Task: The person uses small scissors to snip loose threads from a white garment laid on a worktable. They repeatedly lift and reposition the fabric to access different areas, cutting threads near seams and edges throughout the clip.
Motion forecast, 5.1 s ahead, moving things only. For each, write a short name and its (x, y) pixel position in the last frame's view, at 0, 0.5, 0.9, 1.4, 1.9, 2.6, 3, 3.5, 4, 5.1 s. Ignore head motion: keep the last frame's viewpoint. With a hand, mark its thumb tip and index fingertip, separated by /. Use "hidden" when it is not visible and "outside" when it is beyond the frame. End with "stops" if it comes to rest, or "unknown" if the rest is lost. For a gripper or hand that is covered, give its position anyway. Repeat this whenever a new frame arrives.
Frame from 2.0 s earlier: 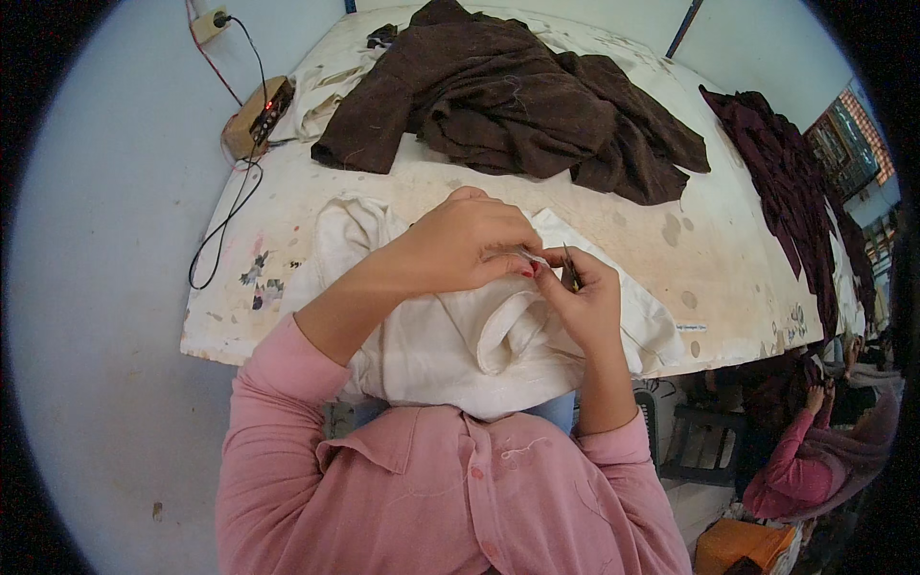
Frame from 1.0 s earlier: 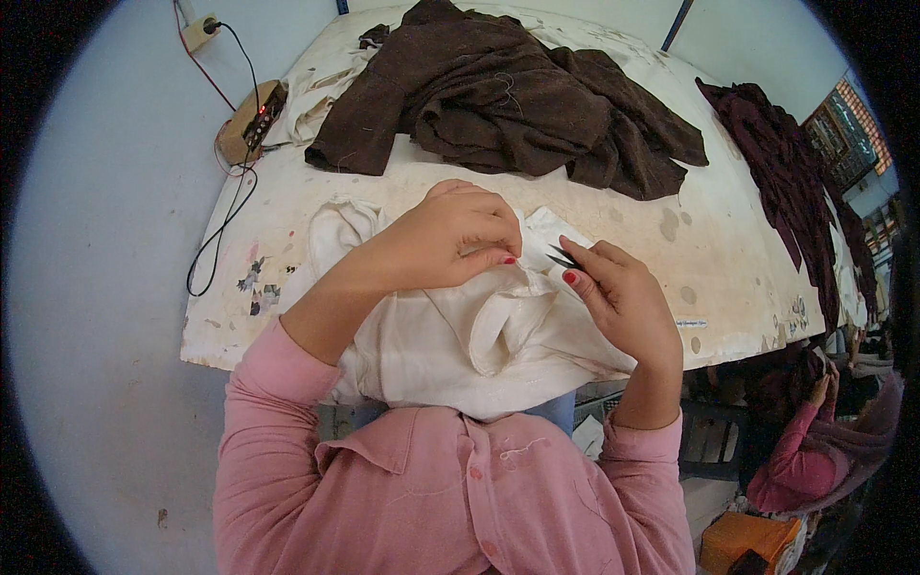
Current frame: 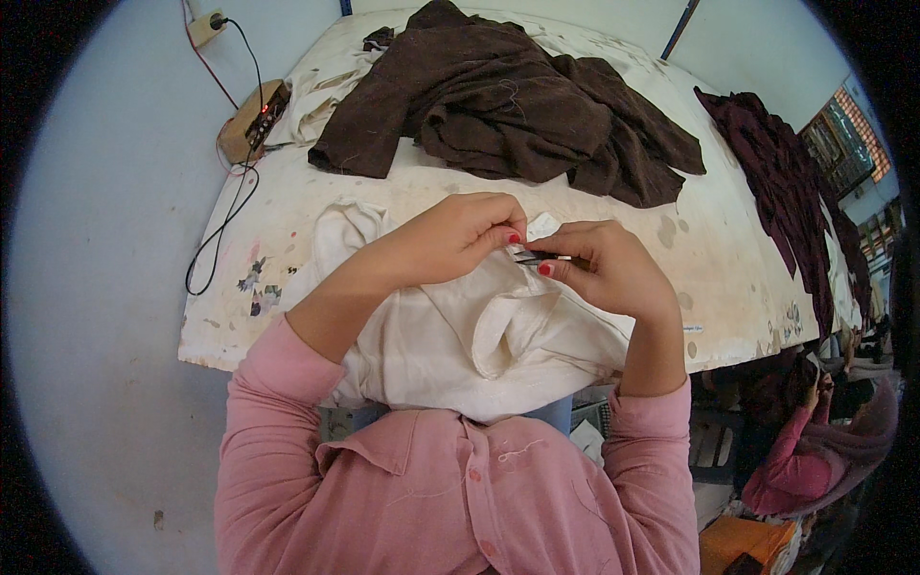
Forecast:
white button-up shirt: (460, 336) (460, 337) (458, 331) (453, 316) (460, 275) (463, 302) (452, 302) (449, 276) (470, 323) (501, 298)
small black thread snips: (543, 257) (540, 259) (527, 257) (586, 298) (729, 202) (513, 298) (539, 254) (551, 244) (563, 235) (579, 201)
left hand: (510, 237)/(514, 235) (511, 234)/(512, 231) (499, 204)/(506, 194) (343, 273)/(320, 228) (314, 177)/(304, 144) (418, 357)/(397, 273) (347, 295)/(319, 265) (305, 248)/(294, 239) (331, 340)/(321, 310) (460, 270)/(461, 237)
right hand: (547, 270)/(531, 244) (548, 270)/(535, 247) (547, 264)/(532, 244) (567, 306)/(593, 262) (714, 196)/(721, 191) (490, 322)/(503, 266) (511, 262)/(515, 227) (551, 125)/(548, 100) (556, 245)/(550, 216) (555, 230)/(570, 184)

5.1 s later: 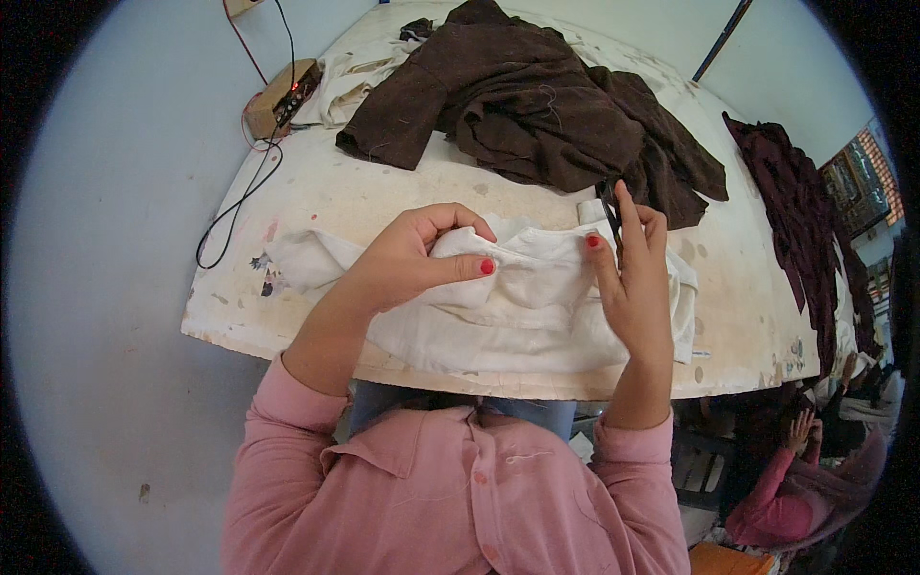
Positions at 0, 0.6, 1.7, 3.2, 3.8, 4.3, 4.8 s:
white button-up shirt: (525, 305) (498, 311) (510, 311) (508, 286) (496, 281) (496, 282) (501, 288)
small black thread snips: (611, 216) (524, 270) (565, 272) (549, 296) (537, 312) (534, 303) (572, 313)
left hand: (487, 272)/(489, 239) (494, 275)/(494, 242) (486, 280)/(480, 260) (468, 302)/(473, 269) (475, 308)/(476, 276) (479, 309)/(478, 275) (442, 264)/(446, 244)
right hand: (584, 242)/(604, 197) (525, 289)/(532, 250) (551, 281)/(560, 242) (552, 315)/(556, 273) (546, 332)/(540, 293) (547, 320)/(539, 288) (547, 319)/(555, 278)

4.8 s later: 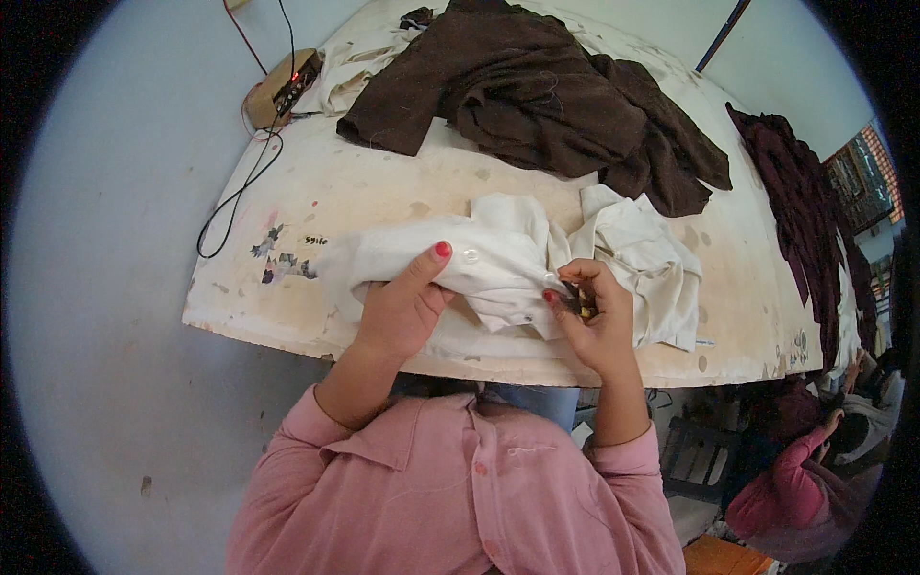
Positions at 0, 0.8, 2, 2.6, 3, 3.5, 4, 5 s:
white button-up shirt: (503, 273) (494, 290) (481, 281) (470, 287) (469, 293) (473, 279) (468, 291) (502, 274)
small black thread snips: (575, 299) (507, 276) (530, 262) (489, 271) (506, 270) (506, 263) (477, 264) (566, 271)
left hand: (443, 248)/(447, 228) (448, 256)/(449, 240) (431, 261)/(430, 231) (432, 264)/(435, 236) (442, 271)/(446, 240) (423, 262)/(423, 233) (429, 265)/(434, 239) (454, 275)/(427, 209)
right hand: (550, 305)/(558, 263) (517, 292)/(512, 258) (530, 283)/(537, 229) (502, 290)/(495, 253) (499, 291)/(501, 239) (508, 286)/(511, 230) (492, 282)/(482, 242) (517, 275)/(529, 262)

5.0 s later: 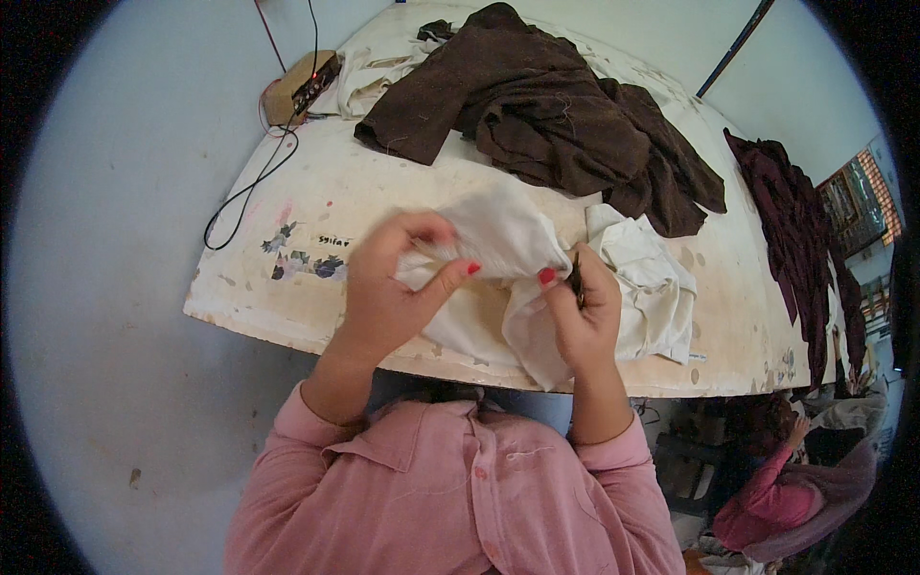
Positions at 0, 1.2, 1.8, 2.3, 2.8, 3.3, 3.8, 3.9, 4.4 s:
white button-up shirt: (517, 280) (525, 295) (547, 254) (551, 245) (550, 245) (546, 244) (517, 276) (523, 277) (571, 243)
small black thread snips: (576, 280) (580, 266) (494, 283) (485, 285) (497, 291) (500, 278) (579, 276) (598, 281) (723, 277)
left hand: (472, 279)/(451, 215) (465, 283)/(449, 216) (457, 272)/(455, 229) (468, 304)/(480, 245) (477, 304)/(475, 278) (464, 291)/(457, 259) (412, 220)/(385, 184) (433, 245)/(396, 185) (338, 137)/(341, 103)
right hand: (531, 282)/(542, 271) (558, 276)/(564, 225) (505, 297)/(485, 267) (502, 291)/(487, 283) (512, 293)/(488, 291) (524, 280)/(500, 265) (546, 300)/(582, 237) (564, 299)/(601, 243) (698, 260)/(713, 247)

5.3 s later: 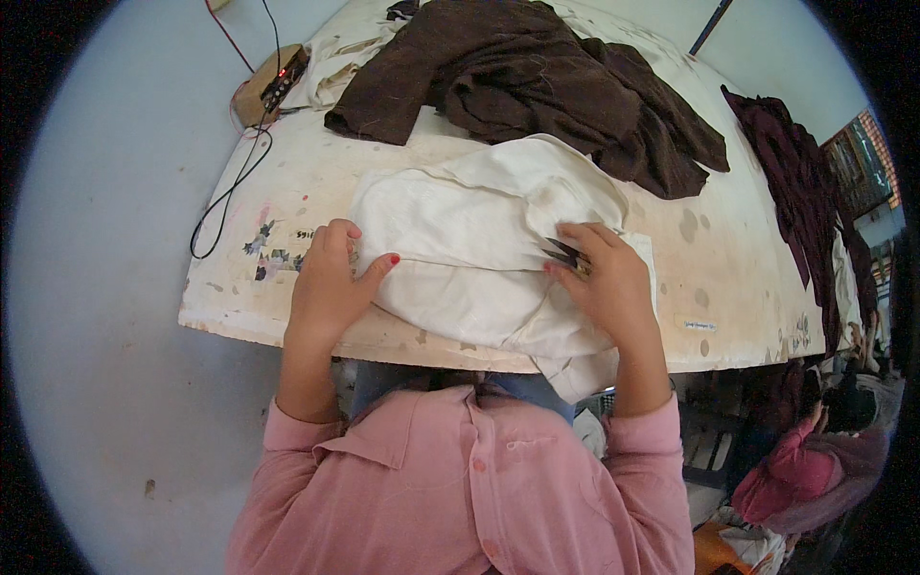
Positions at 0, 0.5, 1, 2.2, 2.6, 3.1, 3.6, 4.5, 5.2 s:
white button-up shirt: (489, 252) (480, 207) (496, 218) (497, 209) (502, 213) (471, 249) (496, 221) (507, 212) (514, 217)
small black thread snips: (569, 256) (749, 190) (550, 299) (445, 272) (446, 280) (520, 249) (495, 290) (488, 271) (477, 267)
left hand: (392, 265)/(359, 247) (321, 118)/(302, 97) (413, 257)/(391, 257) (423, 291)/(425, 242) (432, 297)/(434, 244) (402, 263)/(411, 234) (400, 255)/(403, 234) (424, 268)/(426, 240) (440, 276)/(439, 237)
right hand: (560, 265)/(569, 235) (717, 153)/(731, 144) (508, 312)/(521, 256) (459, 283)/(448, 271) (457, 288)/(443, 279) (479, 267)/(470, 237) (465, 315)/(457, 309) (464, 279)/(460, 257) (482, 284)/(475, 242)

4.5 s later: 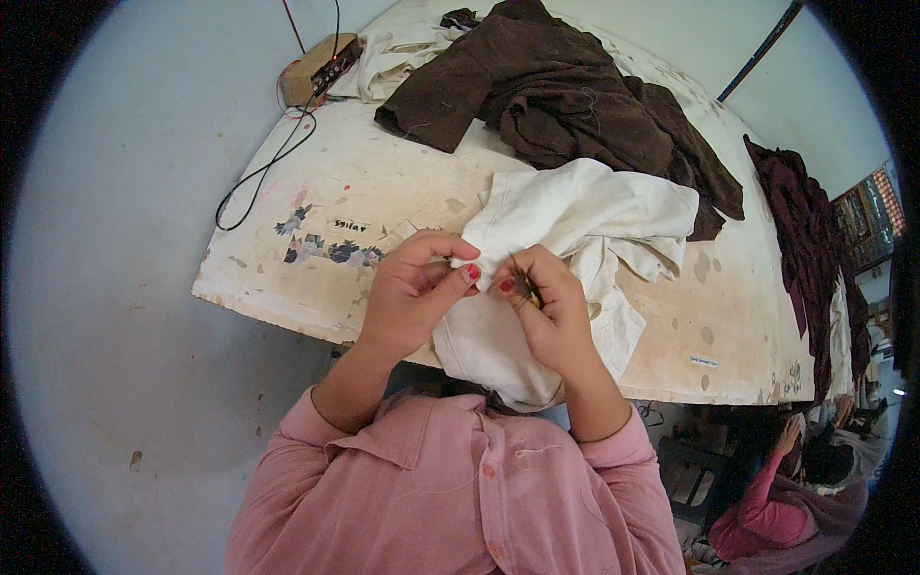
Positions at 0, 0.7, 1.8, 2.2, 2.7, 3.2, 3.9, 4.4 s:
white button-up shirt: (553, 234) (560, 240) (551, 266) (559, 245) (552, 259) (562, 242) stops
small black thread snips: (528, 286) (522, 282) (524, 304) (525, 312) (549, 378) (525, 293) stops
left hand: (468, 276)/(473, 249) (484, 285)/(487, 248) (473, 272)/(486, 245) (484, 278)/(499, 251) (475, 265)/(489, 240) (484, 282)/(499, 251) stops
right hand: (504, 292)/(503, 270) (523, 298)/(524, 258) (504, 394)/(492, 381) (516, 292)/(513, 273) (508, 396)/(502, 353) (530, 308)/(526, 269) stops

